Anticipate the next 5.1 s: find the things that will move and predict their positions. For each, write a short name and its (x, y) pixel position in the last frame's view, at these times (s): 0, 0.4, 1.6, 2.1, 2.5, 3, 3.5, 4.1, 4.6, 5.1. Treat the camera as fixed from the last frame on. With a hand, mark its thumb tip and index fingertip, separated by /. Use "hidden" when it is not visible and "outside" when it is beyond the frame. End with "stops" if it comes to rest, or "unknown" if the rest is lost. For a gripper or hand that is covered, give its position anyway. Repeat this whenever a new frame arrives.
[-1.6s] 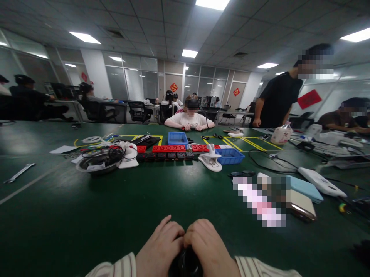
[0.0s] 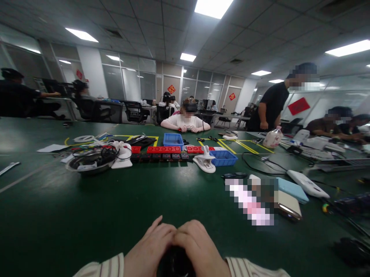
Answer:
black cylindrical lens-like object: (176, 264) (172, 274) (170, 271) (176, 268) (170, 270) (178, 267) (178, 270) (177, 274) stops
left hand: outside/(183, 250) outside/(179, 261) outside/(181, 263) outside/(179, 260) outside/(177, 265) outside/(180, 257) outside/(184, 256) outside/(183, 264) outside/(189, 242) outside/(185, 264)
right hand: outside/(170, 247) outside/(167, 262) outside outside/(170, 259) outside outside/(175, 252) outside outside/(167, 267) outside/(164, 263) outside/(168, 269)

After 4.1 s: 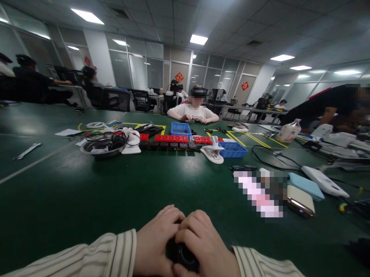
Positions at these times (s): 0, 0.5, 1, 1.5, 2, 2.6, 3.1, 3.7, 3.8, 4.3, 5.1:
black cylindrical lens-like object: (184, 252) (183, 254) (184, 254) (182, 255) (183, 249) (182, 257) (185, 249) (188, 245) (187, 245) (181, 253) (183, 254)
left hand: outside/(189, 244) outside/(195, 226) outside/(191, 244) outside/(195, 229) (181, 275)/(191, 236) outside/(197, 229) (183, 269)/(189, 241) (188, 272)/(189, 232) (185, 269)/(187, 235) (184, 272)/(191, 245) (180, 273)/(188, 242)
right hand: (170, 266)/(175, 245) (182, 264)/(173, 242) (175, 273)/(176, 248) (180, 263)/(171, 242) (174, 258)/(176, 241) (183, 259)/(172, 246) (173, 258)/(177, 240) (179, 276)/(182, 229) (172, 272)/(183, 233) (180, 256)/(174, 255) (179, 257)/(174, 248)

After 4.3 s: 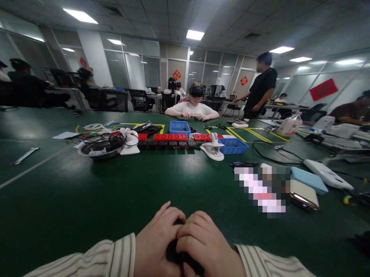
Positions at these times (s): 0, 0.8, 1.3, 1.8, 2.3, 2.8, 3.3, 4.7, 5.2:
black cylindrical lens-like object: (182, 254) (184, 254) (185, 256) (185, 255) (185, 254) (186, 254) (178, 249) (186, 250) (175, 247)
left hand: (186, 272)/(192, 245) (182, 273)/(190, 241) outside/(197, 230) (183, 274)/(190, 244) outside/(196, 234) (183, 271)/(187, 245) (182, 269)/(191, 242) outside/(192, 230) (186, 276)/(190, 246)
right hand: (181, 258)/(175, 256) (179, 258)/(174, 249) (183, 264)/(170, 251) (172, 266)/(177, 248) (182, 271)/(169, 263) outside/(180, 245) outside/(173, 276) outside/(179, 231) (174, 267)/(175, 265)

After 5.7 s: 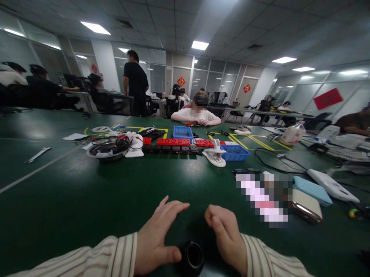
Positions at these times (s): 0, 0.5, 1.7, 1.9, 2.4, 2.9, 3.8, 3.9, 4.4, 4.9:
black cylindrical lens-like object: (192, 257) (192, 257) (192, 257) (190, 256) (182, 265) (190, 253) (190, 245) (188, 244) (187, 256) (190, 247)
left hand: (182, 259)/(189, 207) outside/(192, 218) (187, 273)/(190, 243) outside/(188, 251) outside/(196, 247) (187, 266)/(190, 244) (187, 270)/(189, 231) (188, 273)/(191, 235) (182, 275)/(192, 240) (187, 272)/(189, 239)
right hand: (211, 219)/(211, 233) (203, 226)/(198, 230) (184, 260)/(185, 244) (180, 274)/(182, 249) (186, 262)/(178, 264) (173, 269)/(179, 236) (174, 265)/(185, 232) (171, 256)/(185, 236) (188, 269)/(178, 261) (183, 271)/(183, 238)

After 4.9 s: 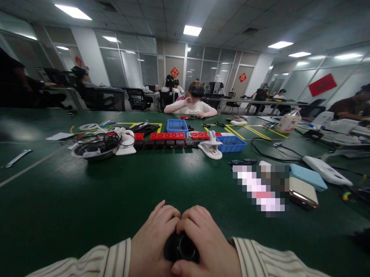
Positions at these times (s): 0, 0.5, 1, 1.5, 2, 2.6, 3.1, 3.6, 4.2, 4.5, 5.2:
black cylindrical lens-like object: (185, 246) (181, 257) (184, 248) (176, 252) (187, 245) (181, 260) (185, 246) (183, 252) (183, 251) (175, 252) (178, 255)
left hand: (183, 270)/(184, 236) (177, 271)/(185, 246) (183, 262)/(186, 236) (184, 270)/(187, 240) (181, 266)/(185, 242) outside/(191, 231) (179, 274)/(185, 238) outside/(188, 245) (181, 274)/(186, 239) (178, 273)/(186, 246) outside/(188, 245)
right hand: outside/(177, 238) (182, 272)/(169, 262) outside/(176, 236) (186, 271)/(175, 274) (172, 259)/(177, 238) outside/(169, 262) (172, 259)/(183, 240) (174, 267)/(176, 244) (168, 267)/(175, 244) (178, 268)/(170, 264) (177, 266)/(172, 259)

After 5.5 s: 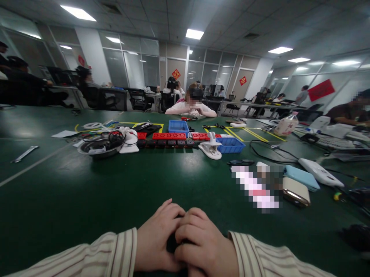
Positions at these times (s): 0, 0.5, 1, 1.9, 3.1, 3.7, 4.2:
black cylindrical lens-like object: (176, 245) (185, 244) (175, 246) (176, 241) (184, 243) (183, 238) (182, 241)
left hand: (181, 271)/(191, 235) (188, 264)/(192, 236) (178, 265)/(193, 232) (184, 262)/(190, 233) (183, 263)/(193, 212) (181, 257)/(188, 232) (186, 264)/(193, 216)
right hand: (180, 266)/(176, 264) (174, 270)/(175, 232) (180, 259)/(174, 262) (187, 259)/(179, 259) (180, 264)/(171, 232) (179, 248)/(174, 234) (175, 260)/(169, 229)

